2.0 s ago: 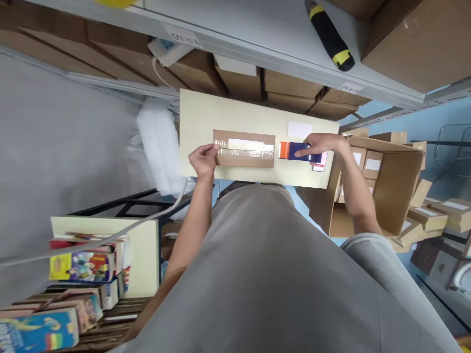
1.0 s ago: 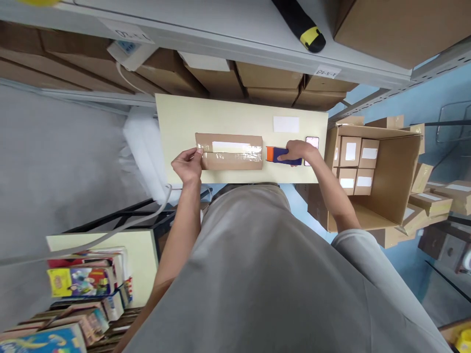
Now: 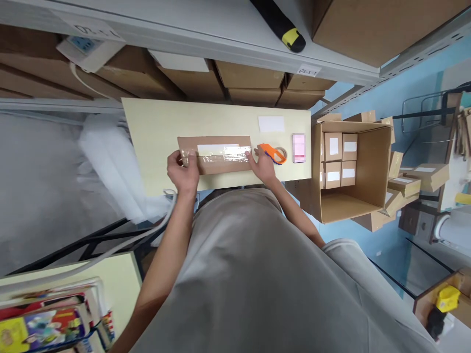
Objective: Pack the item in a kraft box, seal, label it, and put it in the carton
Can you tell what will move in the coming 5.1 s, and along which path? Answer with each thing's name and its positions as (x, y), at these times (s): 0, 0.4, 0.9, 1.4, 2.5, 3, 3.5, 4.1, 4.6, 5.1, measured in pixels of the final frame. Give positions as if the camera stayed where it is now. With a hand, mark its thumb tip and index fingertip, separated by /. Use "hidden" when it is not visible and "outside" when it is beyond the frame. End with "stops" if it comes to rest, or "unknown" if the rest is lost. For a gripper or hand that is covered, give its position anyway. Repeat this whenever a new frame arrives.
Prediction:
kraft box with white sticker: (215, 155) (219, 154) (213, 146) (199, 152) (184, 133) stops
orange and blue tape dispenser: (272, 153) (272, 153) (272, 153) (272, 153) (270, 151) (248, 166) (247, 172) (252, 179) (252, 180) (254, 186)
left hand: (193, 154)/(182, 151) (199, 155)/(188, 150) (176, 156)/(178, 145) (187, 181)/(172, 167) (240, 179)/(237, 173) (254, 177)/(254, 174) (252, 184)/(247, 177) (242, 187)/(243, 182) (238, 193)/(244, 187) (242, 196)/(246, 188)
right hand: (245, 152)/(255, 148) (244, 148)/(250, 148) (245, 148)/(250, 145) (236, 176)/(238, 173) (270, 157)/(272, 154) (250, 170)/(248, 171) (249, 181)/(251, 177) (263, 184)/(261, 178) (263, 186)/(262, 180) (267, 188)/(264, 184)

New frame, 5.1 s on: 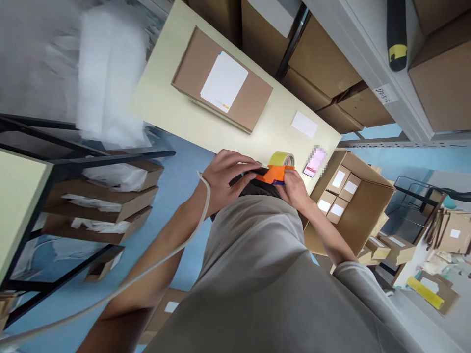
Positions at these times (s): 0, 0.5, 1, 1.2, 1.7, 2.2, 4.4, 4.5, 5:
kraft box with white sticker: (222, 81) (222, 81) (222, 81) (222, 81) (222, 81) (224, 72) (229, 104) stops
orange and blue tape dispenser: (274, 171) (265, 174) (277, 154) (275, 149) (274, 147) (271, 151) hidden (241, 152) (286, 147)
left hand: (256, 174)/(262, 168) (253, 163)/(250, 167) (228, 129)/(225, 132) (227, 121)/(225, 128) (232, 114)/(229, 115) (249, 106)/(227, 92) (270, 120)/(263, 97) (268, 121)/(260, 96) (267, 126)/(260, 100)
right hand: (273, 184)/(272, 178) (265, 185)/(274, 183) (271, 161)/(280, 162) (269, 155)/(277, 158) (269, 155)/(277, 157) (266, 159)/(274, 161) unknown

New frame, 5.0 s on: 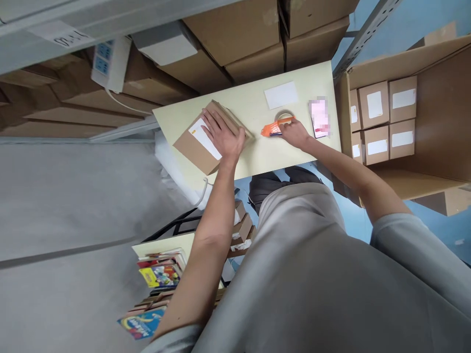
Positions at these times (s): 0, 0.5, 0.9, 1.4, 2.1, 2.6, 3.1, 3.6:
kraft box with white sticker: (210, 137) (208, 144) (209, 150) (213, 148) (221, 148) (222, 150) (222, 146) (223, 145)
orange and blue tape dispenser: (278, 126) (256, 143) (256, 156) (279, 117) (262, 132) (261, 105) (280, 119) (281, 119)
left hand: (246, 125)/(225, 110) (251, 147)/(234, 124) (254, 156)/(246, 142) (252, 155)/(246, 146) (257, 161)/(256, 159) (259, 161)/(256, 164) (246, 157)/(244, 154) (236, 150)/(228, 140)
right hand: (285, 132)/(283, 127) (263, 147)/(261, 146) (263, 160)/(259, 159) (278, 125)/(283, 118) (255, 141)/(257, 142) (265, 112)/(265, 109) (272, 130)/(275, 124) unknown

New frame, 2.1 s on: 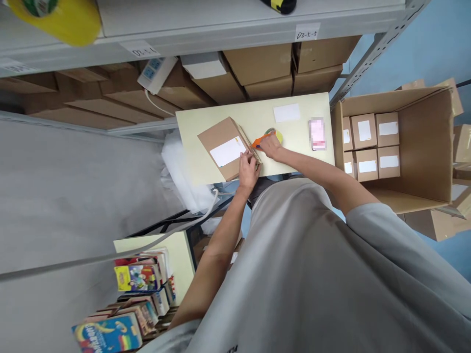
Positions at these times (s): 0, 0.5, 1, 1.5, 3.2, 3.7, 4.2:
orange and blue tape dispenser: (266, 139) (269, 118) (283, 131) stops
left hand: (259, 165)/(258, 163) (261, 164)/(258, 166) (250, 159)/(248, 157) (242, 152)/(236, 144) (246, 150)/(241, 143) (244, 119)/(238, 121) (207, 131)/(204, 129)
right hand: (260, 147)/(260, 149) (271, 124)/(271, 122) (275, 140)/(278, 136) unknown

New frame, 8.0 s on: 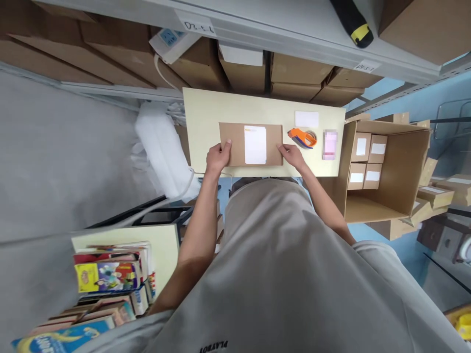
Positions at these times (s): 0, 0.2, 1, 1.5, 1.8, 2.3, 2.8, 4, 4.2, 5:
orange and blue tape dispenser: (302, 138) (302, 138) (300, 127) (290, 18) outside outside stops
white shipping label: (307, 119) (307, 119) (307, 119) (307, 119) (307, 119) (307, 119) (300, 121) (297, 115) (293, 116) (286, 117)

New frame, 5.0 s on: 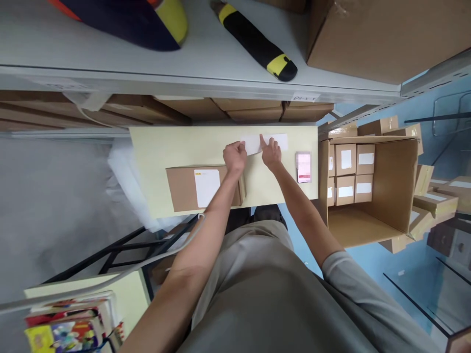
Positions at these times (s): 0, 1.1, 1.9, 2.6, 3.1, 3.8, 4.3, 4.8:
white shipping label: (251, 144) (193, 199) (155, 232) (141, 236) (117, 255) (90, 235) (36, 229) outside
label backing paper: hidden hidden hidden hidden hidden (115, 230) (119, 202) hidden
left hand: (242, 143)/(240, 153) (181, 194)/(186, 200) (165, 242)/(186, 220) (137, 251)/(164, 227) (108, 265)/(149, 234) (78, 224)/(109, 220) outside/(36, 245) outside/(26, 249)
right hand: (263, 149)/(260, 136) (202, 215)/(224, 208) (161, 242)/(189, 218) (158, 242)/(178, 228) (126, 247)/(155, 232) (104, 243)/(136, 235) (109, 200)/(142, 198) (35, 173)/(78, 176)

